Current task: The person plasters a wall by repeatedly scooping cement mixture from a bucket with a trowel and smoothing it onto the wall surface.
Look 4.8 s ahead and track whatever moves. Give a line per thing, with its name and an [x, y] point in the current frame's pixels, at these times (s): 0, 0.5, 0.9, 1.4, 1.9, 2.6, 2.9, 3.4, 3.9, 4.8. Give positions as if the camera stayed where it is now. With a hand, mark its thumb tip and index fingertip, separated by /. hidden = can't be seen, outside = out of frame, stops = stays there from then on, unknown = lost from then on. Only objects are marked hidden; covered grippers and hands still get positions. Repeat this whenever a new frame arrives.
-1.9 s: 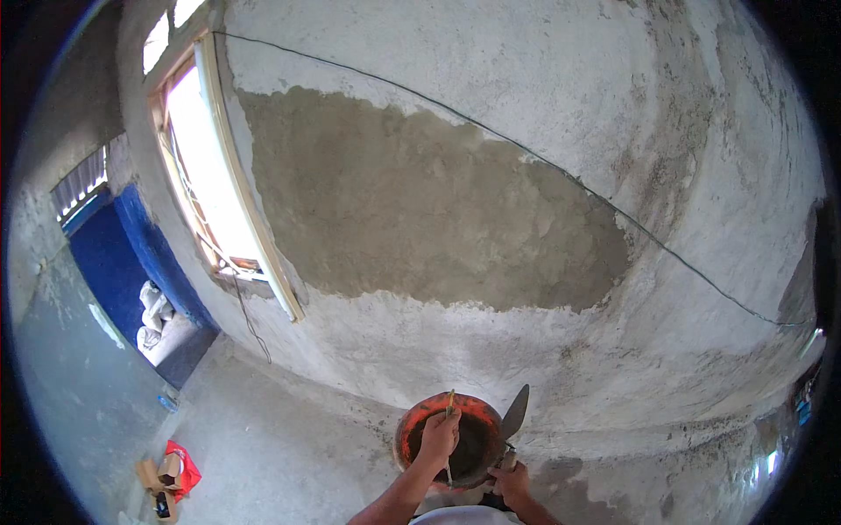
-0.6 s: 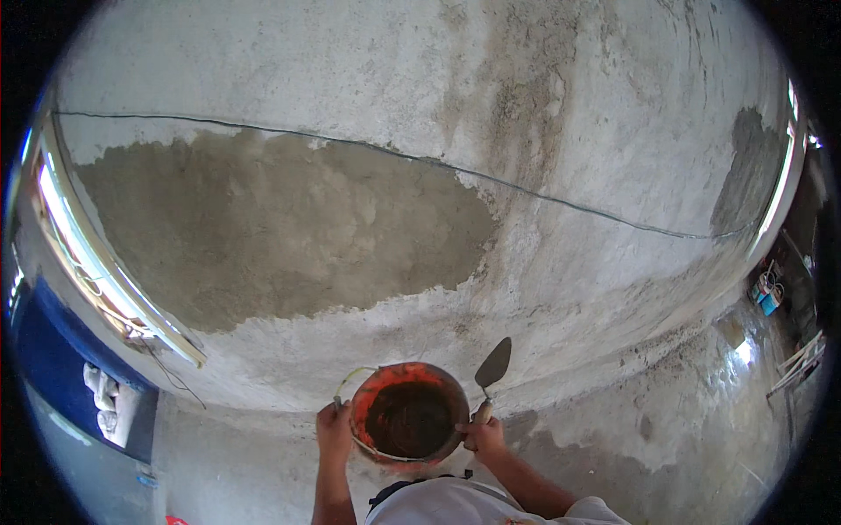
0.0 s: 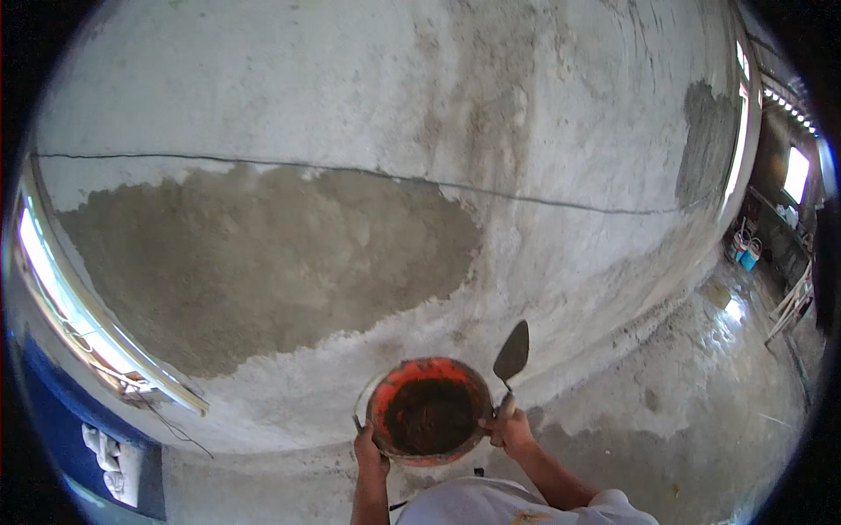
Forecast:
orange bucket of cement: [428, 412] [420, 418] [374, 429] [330, 446] [265, 448] [211, 428] [197, 419] [180, 410] [179, 401] [157, 380]
pointed metal trowel: [511, 356] [501, 373] [419, 405] [348, 426] [292, 451] [217, 415] [220, 420] [196, 427] [195, 414] [169, 334]
left hand: [367, 421]/[378, 417] [364, 424]/[372, 421] [330, 444]/[336, 442] [290, 449]/[298, 450] [232, 449]/[240, 452] [183, 429]/[190, 434] [176, 416]/[179, 410] [160, 401]/[165, 397] [157, 392]/[162, 399] [121, 377]/[125, 367]
right hand: [481, 420]/[492, 415] [486, 418]/[488, 424] [455, 447]/[464, 446] [378, 463]/[391, 463] [317, 470]/[324, 453] [240, 417]/[229, 405] [243, 427]/[246, 425] [207, 421]/[218, 420] [214, 415]/[223, 421] [187, 355]/[203, 364]

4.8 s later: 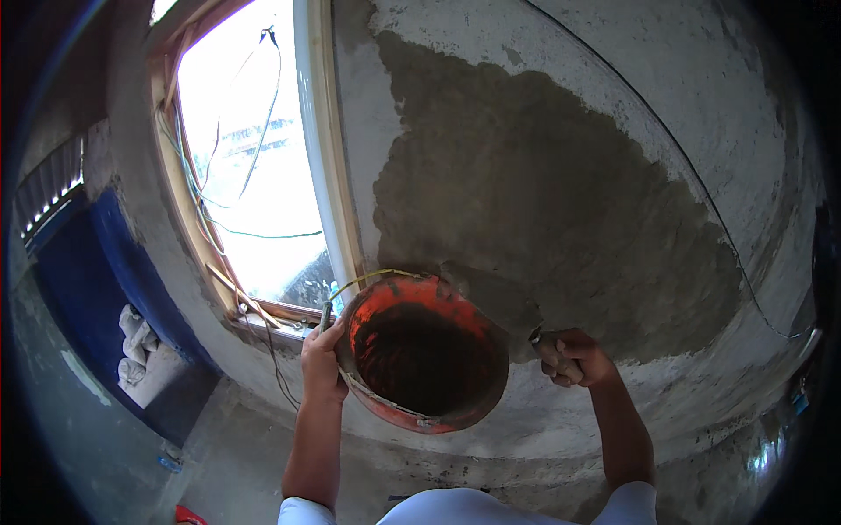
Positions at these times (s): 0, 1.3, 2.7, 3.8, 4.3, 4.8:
orange bucket of cement: [422, 353] [412, 367] [391, 383] [419, 369] [416, 373] [415, 377]
pointed metal trowel: [502, 303] [499, 42] [435, 11] [475, 52] [441, 71] [433, 61]
left hand: [337, 325]/[349, 313] [323, 340]/[340, 328] [317, 355]/[327, 355] [344, 350]/[354, 345] stops
right hand: [564, 343]/[545, 356] [559, 117]/[539, 133] [528, 49]/[497, 19] [576, 113]/[541, 75] [533, 118]/[496, 80] [512, 116]/[480, 79]

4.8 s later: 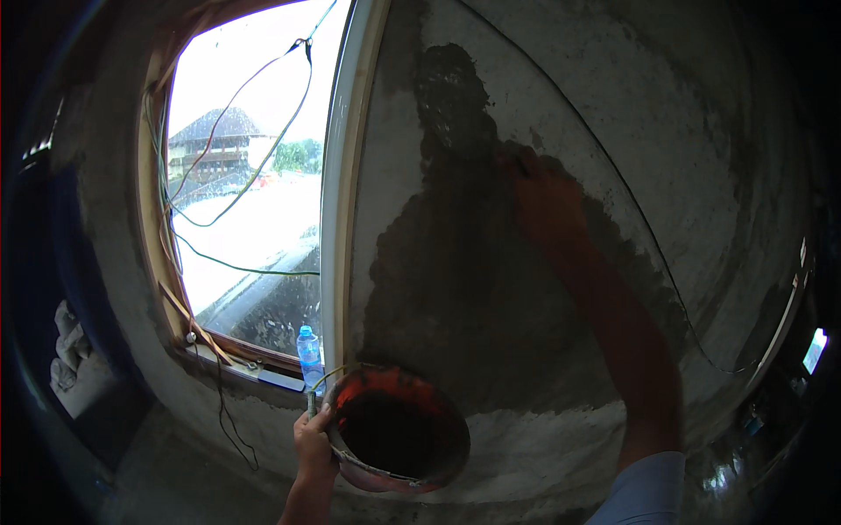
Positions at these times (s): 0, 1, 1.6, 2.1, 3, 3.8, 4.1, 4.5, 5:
orange bucket of cement: [397, 429] [396, 436] [405, 442] [404, 442] [409, 449] [406, 448] [407, 446] [414, 440] [425, 431]
pointed metal trowel: [463, 125] [503, 121] [475, 108] [505, 109] [478, 229] [403, 433] [397, 458] [421, 432] [552, 247]
left hand: [324, 406]/[334, 401] [327, 414]/[336, 409] [338, 419]/[348, 415] [339, 421]/[349, 416] [345, 427]/[355, 422] [358, 436]/[358, 448] [373, 442]/[367, 458] [347, 429]/[349, 441] [350, 411]/[362, 408]
right hand: [523, 192]/[502, 154] [565, 193]/[546, 154] [540, 169]/[517, 134] [570, 178]/[551, 141] [572, 278]/[545, 252] [454, 450]/[444, 445] [439, 467]/[434, 467] [489, 445]/[474, 454] [594, 312]/[565, 307]

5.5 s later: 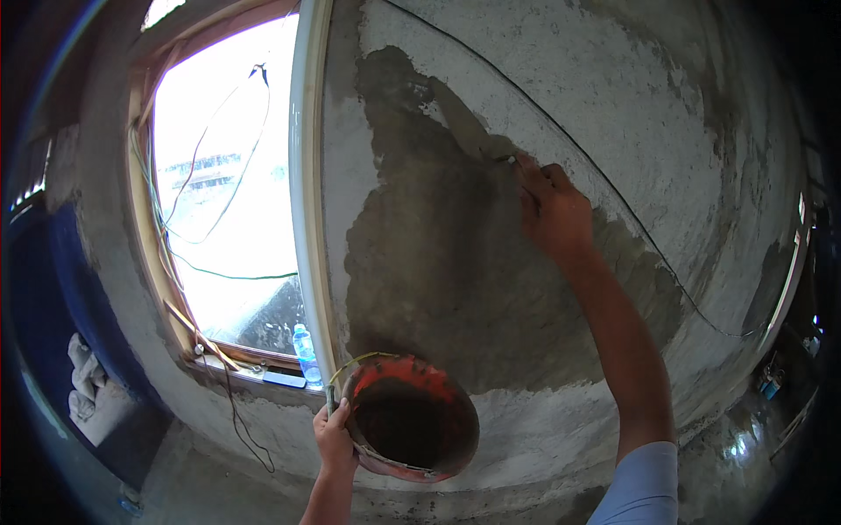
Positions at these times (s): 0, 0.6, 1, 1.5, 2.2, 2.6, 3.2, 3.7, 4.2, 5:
orange bucket of cement: [410, 419] [408, 416] [419, 413] [408, 418] [407, 427] [403, 429] [413, 429] [411, 429] [414, 433] [409, 437]
pointed metal trowel: [464, 127] [471, 117] [486, 128] [458, 103] [493, 167] [451, 127] [491, 117] [491, 98] [506, 140] [473, 139]
left hand: [343, 400]/[353, 400] [343, 399]/[352, 395] [349, 399]/[357, 393] [342, 407]/[353, 404] [345, 415]/[355, 412] [342, 418]/[352, 414] [353, 414]/[362, 417] [353, 417]/[360, 411] [356, 417]/[365, 421] [352, 424]/[361, 426]
right hand: [530, 194]/[522, 160] [534, 184]/[526, 148] [546, 200]/[525, 165] [523, 158]/[501, 130] [561, 228]/[536, 195] [524, 180]/[498, 152] [554, 187]/[530, 150] [551, 167]/[536, 131] [568, 211]/[547, 173] [546, 198]/[524, 170]

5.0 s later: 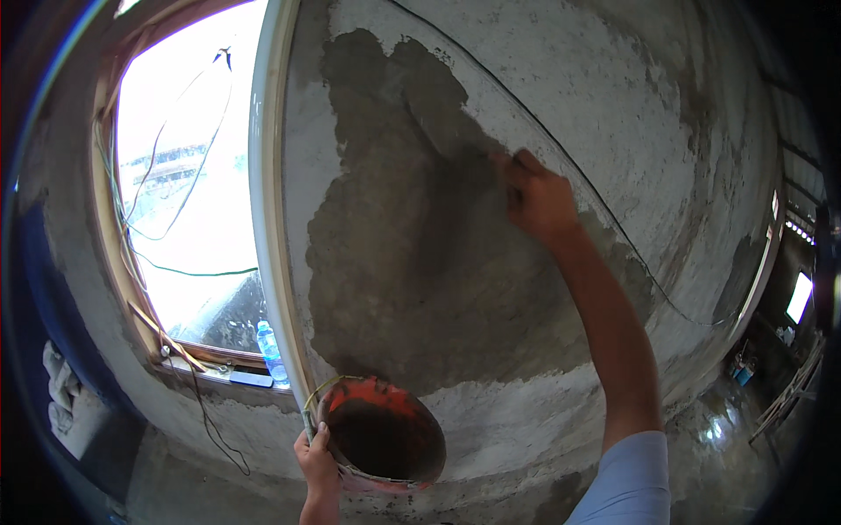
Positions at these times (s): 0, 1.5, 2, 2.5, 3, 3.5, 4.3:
pointed metal trowel: [442, 126] [395, 119] [402, 88] [421, 198] [412, 154] [457, 146] [367, 435]
left hand: [322, 423]/[331, 425] [317, 422]/[322, 433] [321, 422]/[327, 431] [317, 425]/[324, 433] [321, 429]/[328, 431] [322, 425]/[329, 427] [321, 440]/[318, 458]
right hand: [516, 187]/[495, 159] [464, 184]/[441, 143] [461, 159]/[441, 125] [490, 271]/[481, 231] [485, 219]/[463, 180] [511, 218]/[495, 179] [412, 451]/[404, 447]

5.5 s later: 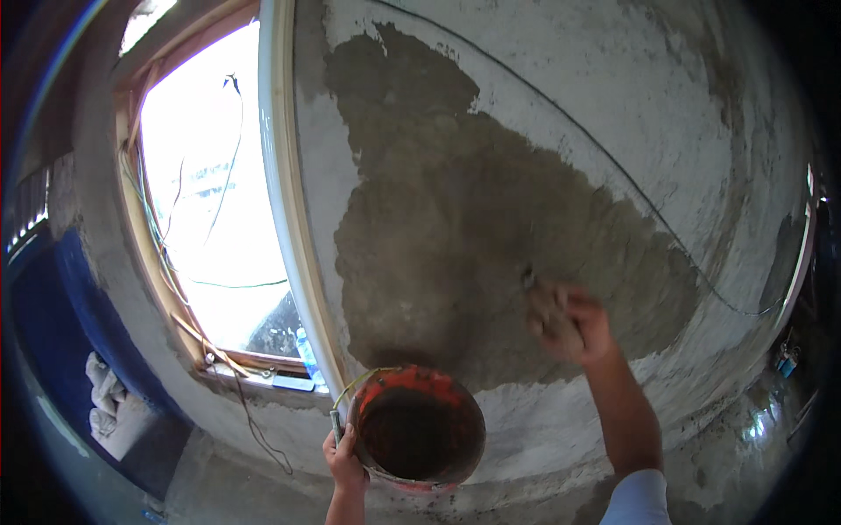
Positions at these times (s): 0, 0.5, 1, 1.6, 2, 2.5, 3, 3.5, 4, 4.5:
pointed metal trowel: [502, 231] [463, 93] [487, 116] [485, 94] [435, 146] [410, 140] [400, 142] [392, 152] [391, 187] [513, 173]
left hand: [348, 426]/[357, 428] [360, 422]/[365, 432] [356, 426]/[358, 440] [367, 430]/[367, 442] [365, 435]/[366, 445] [361, 437]/[363, 448] [357, 434]/[360, 444] [355, 431]/[359, 439] [361, 429]/[361, 440] [363, 430]/[363, 440]
right hand: [568, 307]/[545, 304] [530, 162]/[518, 124] [541, 196]/[533, 158] [543, 170]/[530, 132] [524, 205]/[496, 170] [507, 188]/[471, 155] [502, 180]/[463, 149] [496, 185]/[454, 157] [495, 219]/[453, 191] [582, 236]/[562, 208]

